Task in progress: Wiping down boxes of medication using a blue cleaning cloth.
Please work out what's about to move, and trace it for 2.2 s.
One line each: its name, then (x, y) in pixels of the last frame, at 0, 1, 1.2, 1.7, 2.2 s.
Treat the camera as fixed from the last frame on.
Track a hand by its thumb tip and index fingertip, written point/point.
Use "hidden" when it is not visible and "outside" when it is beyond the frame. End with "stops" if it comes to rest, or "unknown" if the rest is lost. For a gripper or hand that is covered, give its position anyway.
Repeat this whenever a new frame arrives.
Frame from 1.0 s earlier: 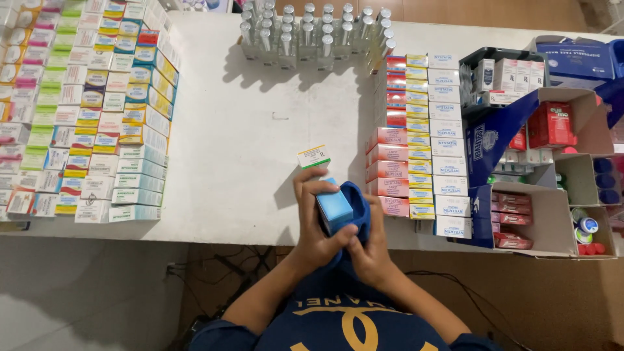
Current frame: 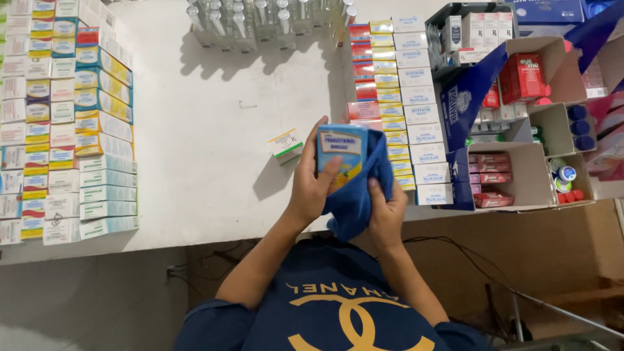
light blue medicine box: (341, 158) (351, 197) (314, 178) (296, 207) (295, 181)
blue cleaning cloth: (363, 190) (380, 171) (345, 171) (324, 196) (330, 201)
left hand: (340, 157)/(325, 119) (386, 225)/(349, 166) (345, 199)/(306, 161) (323, 219)/(275, 209) (322, 209)/(289, 180)
right hand: (368, 181)/(364, 174) (383, 154)/(385, 170) (339, 192)/(355, 158) (321, 206)/(303, 176) (315, 218)/(317, 191)

